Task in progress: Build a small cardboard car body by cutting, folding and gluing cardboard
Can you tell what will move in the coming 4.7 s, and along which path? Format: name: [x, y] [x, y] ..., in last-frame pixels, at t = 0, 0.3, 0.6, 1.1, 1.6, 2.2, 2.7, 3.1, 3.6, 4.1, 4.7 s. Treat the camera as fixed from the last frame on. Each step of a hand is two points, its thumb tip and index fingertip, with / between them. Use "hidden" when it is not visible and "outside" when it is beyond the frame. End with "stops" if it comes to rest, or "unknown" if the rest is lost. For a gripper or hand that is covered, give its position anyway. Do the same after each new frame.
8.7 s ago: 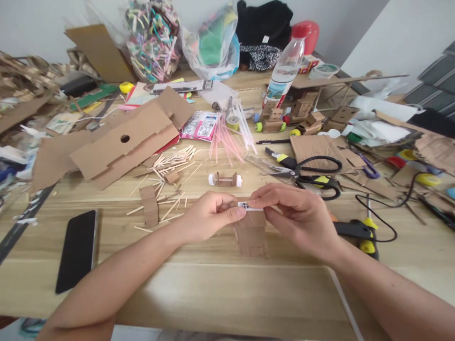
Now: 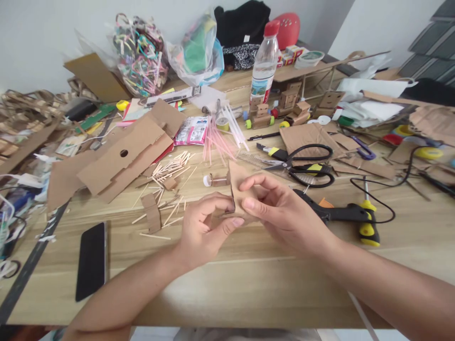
brown cardboard strip: [242, 191] [238, 181] [242, 177] [228, 201] [230, 207] [230, 211] [233, 205] [238, 207] [239, 226] [237, 237] [243, 221]
left hand: [247, 215]/[235, 218] [241, 201]/[228, 200] [241, 205]/[229, 200] [246, 212]/[226, 209] [244, 219]/[236, 217] [242, 228]/[239, 191] [249, 221]/[227, 201] [251, 228]/[234, 196] [242, 215]/[231, 218] [237, 216]/[230, 230] [244, 223]/[239, 217]
right hand: [240, 198]/[242, 192] [237, 197]/[230, 183] [241, 201]/[229, 189] [245, 208]/[225, 199] [248, 213]/[234, 210] [242, 205]/[235, 204] [240, 211]/[242, 219] [243, 208]/[250, 219] [240, 219]/[257, 233] [244, 219]/[266, 241] [241, 212]/[249, 223]

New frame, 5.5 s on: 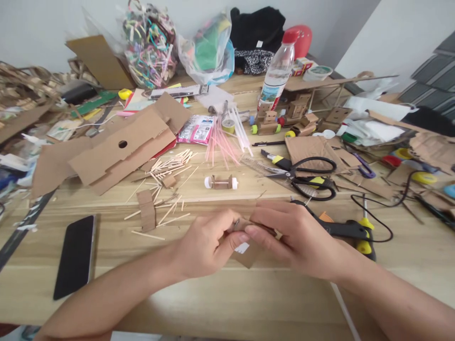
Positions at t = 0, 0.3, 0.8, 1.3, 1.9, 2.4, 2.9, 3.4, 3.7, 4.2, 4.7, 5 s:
brown cardboard strip: [245, 242] [245, 245] [240, 246] [238, 241] [239, 249] [236, 236] [230, 208] [227, 172] [222, 159] [225, 172] [221, 170] [221, 170]
left hand: [244, 231]/[237, 236] [252, 231]/[238, 237] [252, 231]/[229, 240] [249, 229]/[229, 240] [250, 237]/[227, 243] [246, 233]/[221, 239] [240, 205]/[221, 212] [214, 181]/[219, 179] [211, 155]/[224, 151] [215, 163]/[229, 158] [207, 169]/[224, 158] [210, 187]/[213, 164]
right hand: [246, 224]/[271, 245] [249, 220]/[277, 244] [246, 218]/[270, 233] [251, 230]/[268, 245] [244, 227]/[261, 248] [243, 228]/[258, 246] [230, 219]/[230, 192] [252, 173]/[237, 180] [229, 176]/[219, 179] [222, 180]/[215, 164] [223, 177]/[225, 176] [224, 180]/[228, 178]

